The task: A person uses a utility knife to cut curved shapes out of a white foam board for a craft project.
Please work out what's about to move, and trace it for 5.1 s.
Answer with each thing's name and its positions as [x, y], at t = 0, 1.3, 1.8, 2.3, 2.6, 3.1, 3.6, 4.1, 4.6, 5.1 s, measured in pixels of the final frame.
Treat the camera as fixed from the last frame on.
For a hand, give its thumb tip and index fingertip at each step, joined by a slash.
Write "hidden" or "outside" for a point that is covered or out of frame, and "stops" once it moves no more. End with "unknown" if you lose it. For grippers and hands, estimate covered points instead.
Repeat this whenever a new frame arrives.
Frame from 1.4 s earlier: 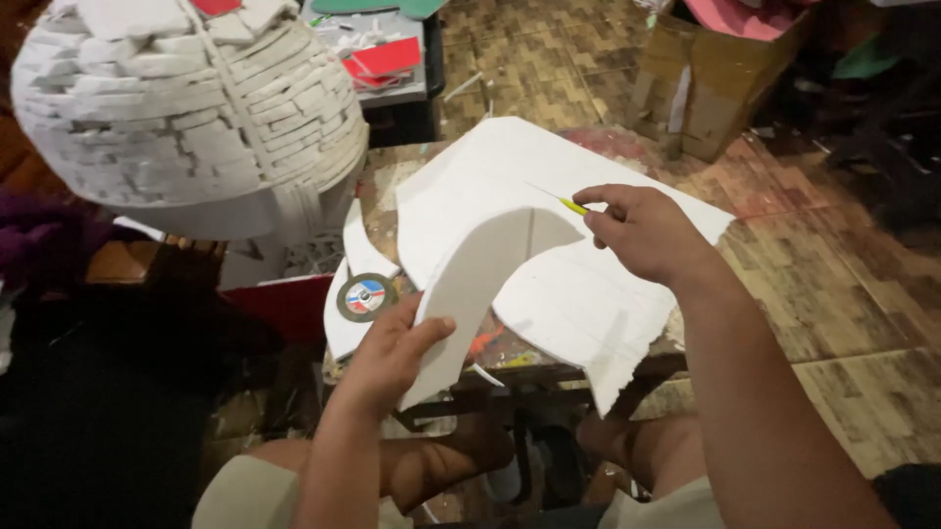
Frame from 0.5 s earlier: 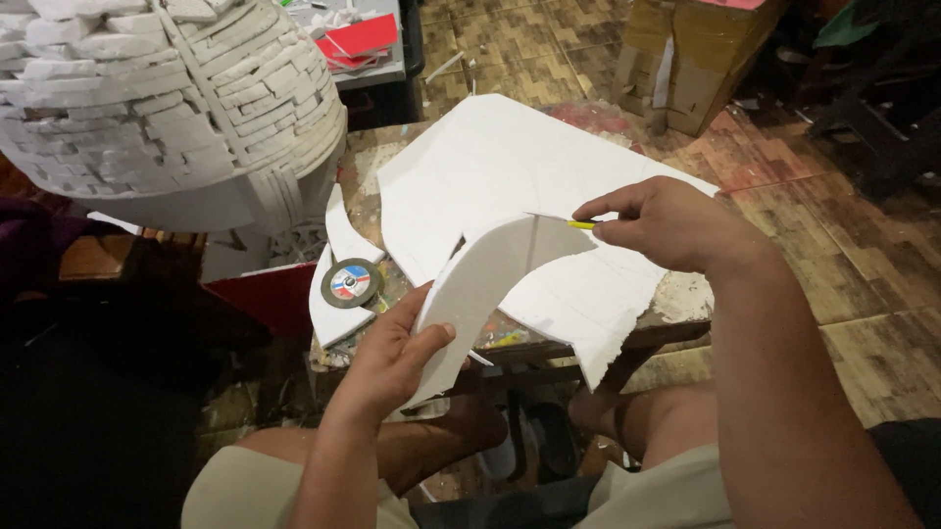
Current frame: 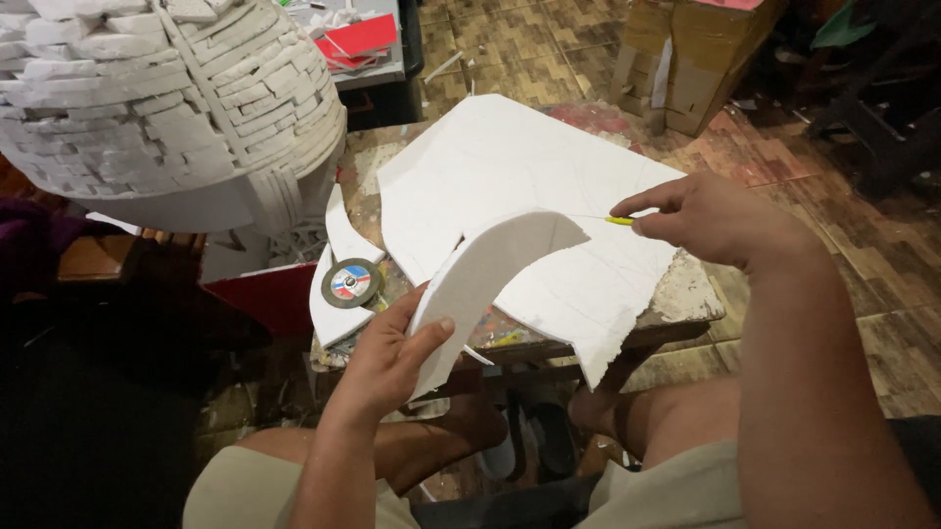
yellow utility knife: [619, 220] [606, 223] [600, 199] [559, 215] [565, 205] [575, 222] [565, 226] [557, 226] [555, 226] [543, 231]
left hand: [449, 319]/[454, 288] [450, 337]/[454, 299] [454, 329]/[445, 295] [488, 319]/[470, 286] [463, 310]/[458, 276] [454, 309]/[447, 279] [459, 313]/[450, 281] [463, 313]/[454, 281] [459, 316]/[448, 277] [470, 323]/[454, 283]
right hand: [637, 223]/[612, 218] [621, 230]/[598, 223] [597, 221]/[592, 185] [562, 243]/[555, 215] [581, 224]/[573, 200] [596, 241]/[584, 212] [582, 246]/[570, 217] [572, 243]/[559, 219] [571, 243]/[557, 221] [554, 251]/[542, 225]

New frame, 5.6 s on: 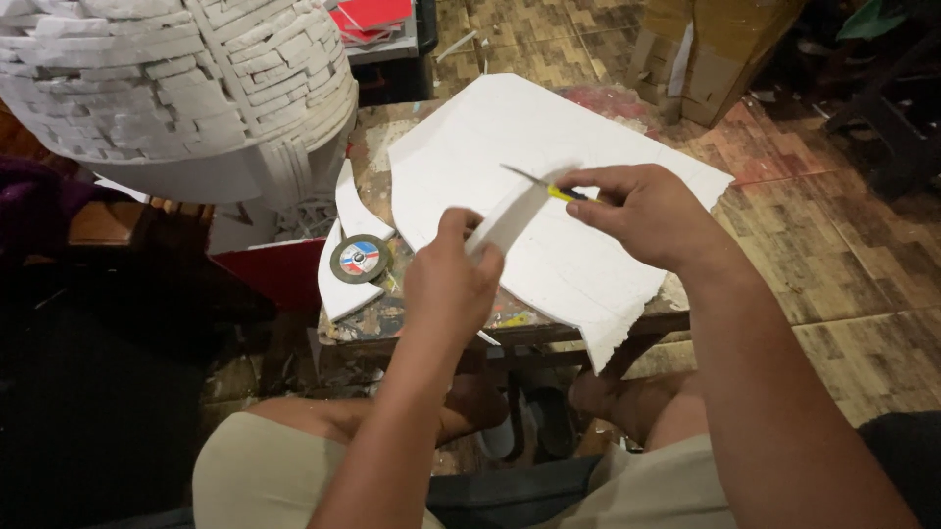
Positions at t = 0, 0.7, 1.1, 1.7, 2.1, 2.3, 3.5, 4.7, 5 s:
curved white foam piece: [513, 215] [534, 186] [535, 176] [542, 182] stops
yellow utility knife: [560, 193] [572, 190] [575, 185] [583, 201] [581, 196] [577, 204] [565, 191] [561, 203] [557, 201]
left hand: [495, 250]/[482, 227] [511, 228]/[506, 195] [512, 210]/[506, 188] [519, 219]/[511, 195] stops
right hand: [570, 216]/[562, 185] [578, 215]/[573, 182] [579, 205]/[578, 175] [582, 214]/[584, 190] [572, 207]/[583, 182] [572, 223]/[579, 193] [571, 218]/[561, 179] [566, 230]/[558, 194] [559, 227]/[552, 194]

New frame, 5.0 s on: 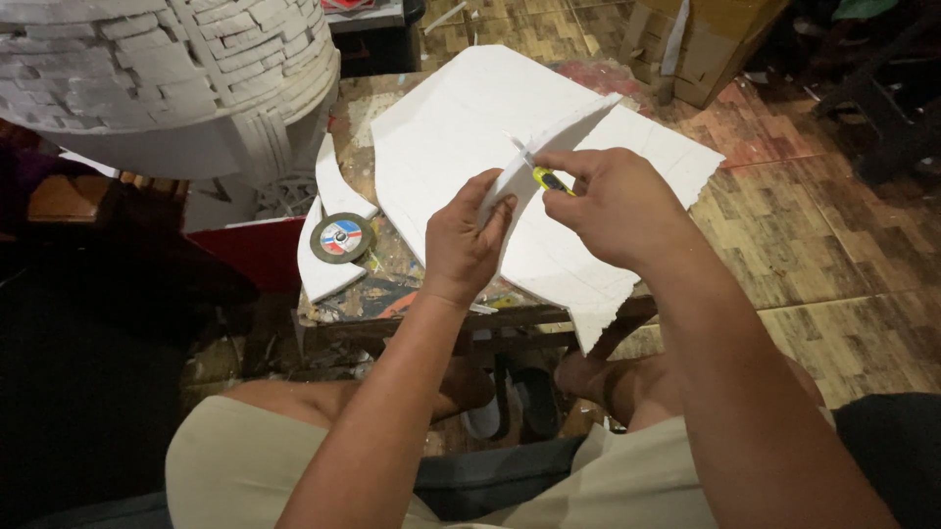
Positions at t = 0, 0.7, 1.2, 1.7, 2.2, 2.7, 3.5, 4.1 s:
curved white foam piece: [526, 163] [525, 162] [527, 161] [508, 159] [472, 161] [445, 155] [448, 190] [472, 161]
yellow utility knife: [547, 178] [547, 188] [538, 183] [525, 188] [608, 103] [533, 172] [519, 187] [535, 175]
left hand: [508, 197]/[503, 176] [506, 194]/[498, 174] [512, 197]/[503, 178] [495, 186]/[484, 170] [445, 146]/[421, 93] [394, 117]/[381, 87] [374, 101]/[356, 90] [557, 251]/[478, 197]
right hand: [549, 206]/[542, 171] [541, 209]/[542, 173] [532, 202]/[539, 170] [532, 209]/[524, 182] [608, 133]/[577, 112] [520, 194]/[521, 205] [523, 213]/[522, 204] [531, 188]/[530, 187]

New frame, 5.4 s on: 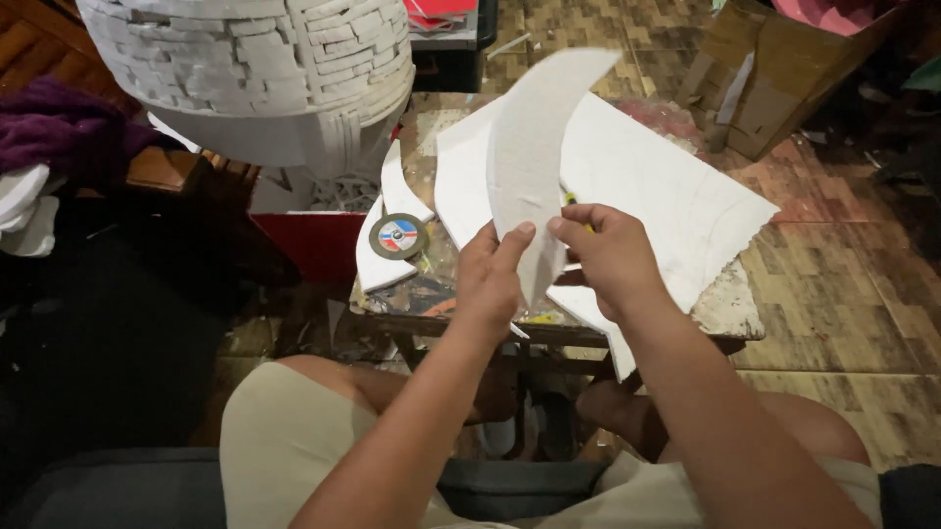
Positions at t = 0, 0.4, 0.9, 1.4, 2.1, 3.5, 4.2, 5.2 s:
curved white foam piece: [526, 162] [537, 165] [559, 164] [555, 166] [478, 192] [407, 178] [398, 188] [427, 208]
yellow utility knife: [573, 207] [586, 195] hidden hidden [609, 180] [553, 176] [528, 220] [539, 235]
left hand: [530, 223]/[527, 213] [538, 255]/[520, 212] [557, 277]/[525, 218] [551, 284]/[511, 221] [486, 239]/[489, 241] [480, 213]/[485, 216] [469, 207]/[469, 215] [480, 227]/[488, 231]
right hand: [551, 220]/[561, 219] [577, 232]/[568, 209] [578, 193]/[576, 196] [579, 191]/[577, 194] [598, 188]/[593, 191] [561, 202]/[571, 154] [532, 226]/[524, 216] [539, 238]/[525, 199]

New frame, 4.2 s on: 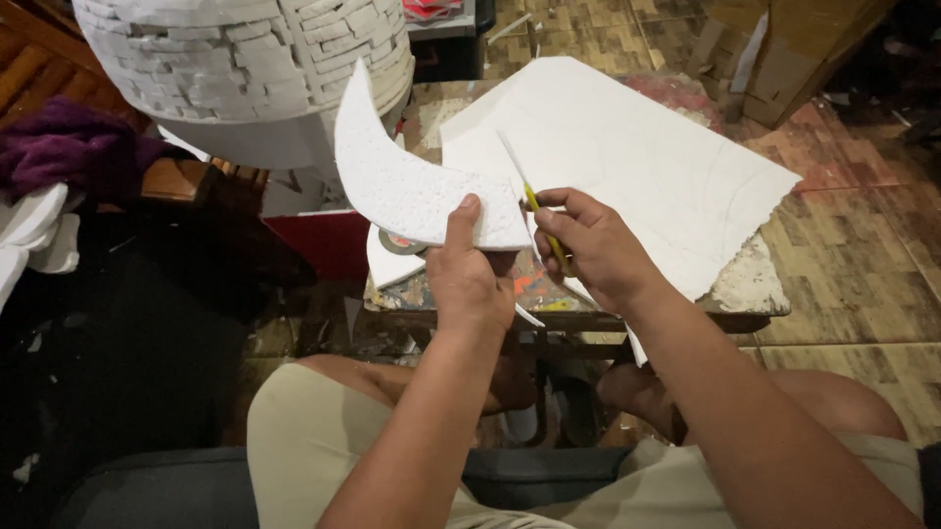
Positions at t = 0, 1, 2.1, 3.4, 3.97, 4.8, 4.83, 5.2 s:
curved white foam piece: [400, 182] [431, 200] [423, 198] [431, 194] [440, 65] [493, 81] [495, 84] [527, 113]
yellow utility knife: [535, 206] [546, 221] [543, 214] [546, 220] [618, 180] [581, 133] [581, 128] [602, 121]
left hand: [472, 197]/[475, 205] [485, 217]/[494, 220] [491, 217]/[498, 219] [494, 212]/[494, 209] [523, 121]/[511, 123] [524, 170]/[516, 177] [525, 172]/[514, 177] [557, 197]/[548, 193]
right hand: [539, 212]/[531, 202] [546, 224]/[530, 185] [546, 214]/[528, 226] [546, 214]/[538, 229] [607, 147]/[609, 147] [584, 107]/[567, 134] [587, 103]/[568, 128] [608, 90]/[589, 115]

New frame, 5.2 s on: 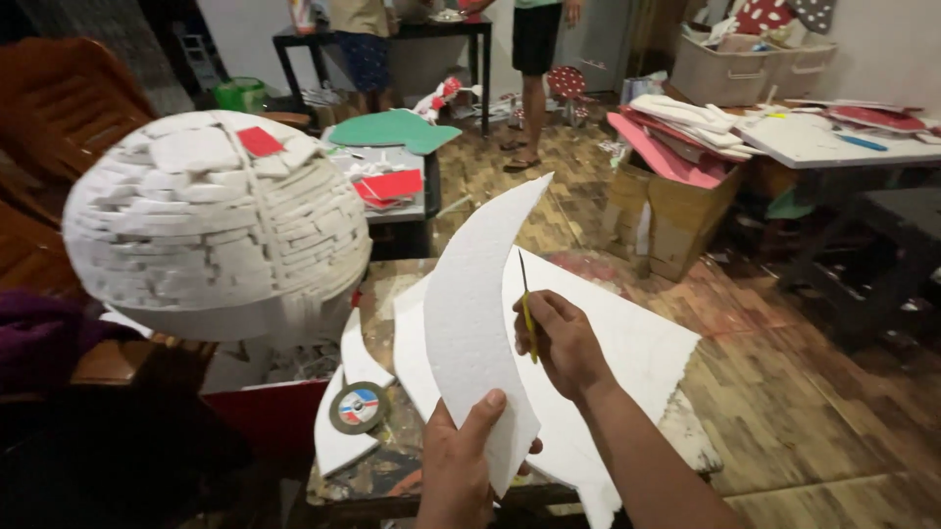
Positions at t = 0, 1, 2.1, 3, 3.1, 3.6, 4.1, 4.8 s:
curved white foam piece: [468, 319] [466, 356] [484, 368] [491, 360] [489, 357] stops
yellow utility knife: [529, 319] [534, 340] [514, 345] [514, 327] stops
left hand: [498, 391]/[492, 381] [480, 333]/[457, 327] [493, 352]/[475, 351] [499, 343]/[483, 345] [498, 341]/[480, 344] [494, 337]/[478, 339] [491, 333]/[474, 336] [493, 341]/[476, 343]
right hand: [531, 296]/[519, 314] [525, 334]/[506, 341] [514, 332]/[500, 350] [514, 319]/[507, 347] [516, 322]/[512, 351] [514, 325]/[509, 353] [512, 334]/[504, 346] [512, 325]/[510, 356]

